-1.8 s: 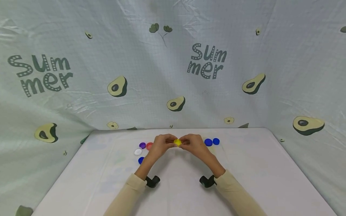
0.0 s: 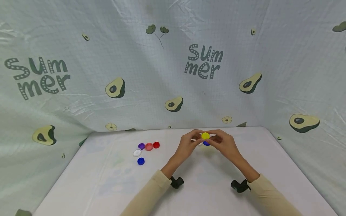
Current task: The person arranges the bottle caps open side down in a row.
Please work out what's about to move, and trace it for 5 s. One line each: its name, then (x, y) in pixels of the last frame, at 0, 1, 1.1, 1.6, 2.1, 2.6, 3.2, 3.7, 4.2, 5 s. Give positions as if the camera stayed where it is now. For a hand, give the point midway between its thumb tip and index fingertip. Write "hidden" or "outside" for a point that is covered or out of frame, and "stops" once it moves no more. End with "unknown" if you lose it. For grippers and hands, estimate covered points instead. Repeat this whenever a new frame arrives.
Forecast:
yellow bottle cap: (205, 136) (221, 136) (222, 136) (225, 135) (223, 136) (221, 138) (220, 140) stops
left hand: (202, 137) (218, 137) (220, 136) (222, 135) (220, 138) (218, 139) (216, 140) (213, 139) (188, 138) (148, 140)
right hand: (204, 138) (220, 138) (221, 137) (223, 136) (222, 137) (221, 138) (219, 141) (219, 139) (199, 138) (157, 144)

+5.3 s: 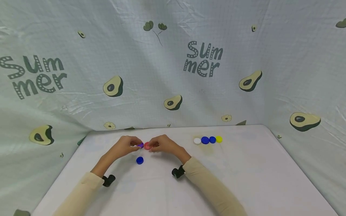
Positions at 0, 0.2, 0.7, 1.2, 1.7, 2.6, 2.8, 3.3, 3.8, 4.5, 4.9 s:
blue bottle cap: (139, 160) (139, 160) (139, 160) (140, 160) (140, 159) (148, 154) (154, 151) (167, 144) (174, 141) (182, 139) (189, 139)
left hand: (139, 146) (135, 152) (133, 160) (135, 162) (137, 161) (145, 155) (151, 152) (163, 146) (170, 141) (179, 140) (187, 140)
right hand: (147, 149) (143, 154) (141, 159) (140, 160) (140, 160) (147, 155) (153, 152) (165, 144) (174, 142) (182, 141) (189, 142)

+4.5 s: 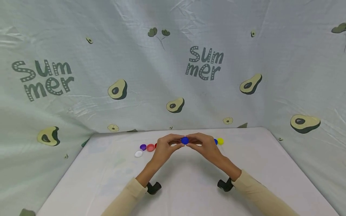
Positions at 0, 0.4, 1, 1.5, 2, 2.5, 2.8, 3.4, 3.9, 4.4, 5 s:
blue bottle cap: (185, 140) (191, 141) (199, 140) (204, 144) (202, 148) (201, 150) stops
left hand: (182, 141) (189, 141) (196, 140) (202, 143) (198, 148) (197, 150) (197, 150) (167, 149) (138, 151) (133, 154) (136, 157)
right hand: (185, 142) (191, 143) (198, 142) (203, 145) (201, 149) (200, 150) (200, 151) (185, 149) (157, 156) (142, 155) (141, 157)

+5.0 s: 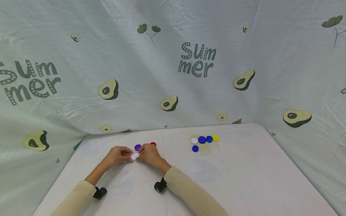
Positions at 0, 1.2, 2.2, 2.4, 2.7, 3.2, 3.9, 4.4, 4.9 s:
white bottle cap: (135, 156) (148, 150) (170, 146) (174, 142) (180, 142) (191, 138) (198, 142) (202, 142) (203, 145)
left hand: (130, 158) (143, 152) (166, 145) (171, 143) (176, 142) (187, 139) (195, 143) (199, 143) (200, 146)
right hand: (136, 157) (148, 151) (171, 146) (175, 144) (181, 143) (191, 137) (197, 143) (201, 143) (202, 146)

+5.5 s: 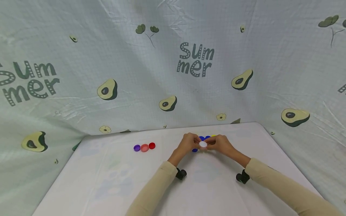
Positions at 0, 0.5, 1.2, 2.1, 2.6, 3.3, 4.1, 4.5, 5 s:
pink bottle cap: (144, 148) (144, 148) (144, 148) (144, 148) (144, 148) (144, 147) (144, 141) (146, 141) (150, 142)
left hand: (200, 146) (198, 147) (198, 149) (147, 148) (138, 145) (141, 147) (139, 141) (142, 140) (146, 142)
right hand: (203, 145) (202, 146) (202, 148) (180, 144) (149, 144) (144, 148) (142, 141) (145, 141) (150, 142)

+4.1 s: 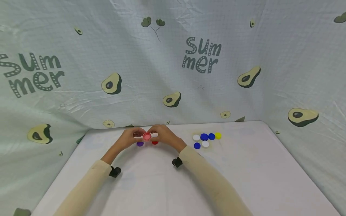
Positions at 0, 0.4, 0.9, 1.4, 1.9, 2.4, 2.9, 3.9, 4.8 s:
pink bottle cap: (147, 137) (150, 137) (154, 138) (164, 141) (172, 143) (179, 146) (183, 147) (193, 142) (206, 140)
left hand: (143, 137) (145, 136) (150, 138) (161, 142) (168, 144) (175, 147) (179, 148) (188, 142) (202, 140)
right hand: (146, 137) (148, 137) (153, 138) (164, 142) (171, 144) (178, 148) (183, 148) (194, 145) (207, 142)

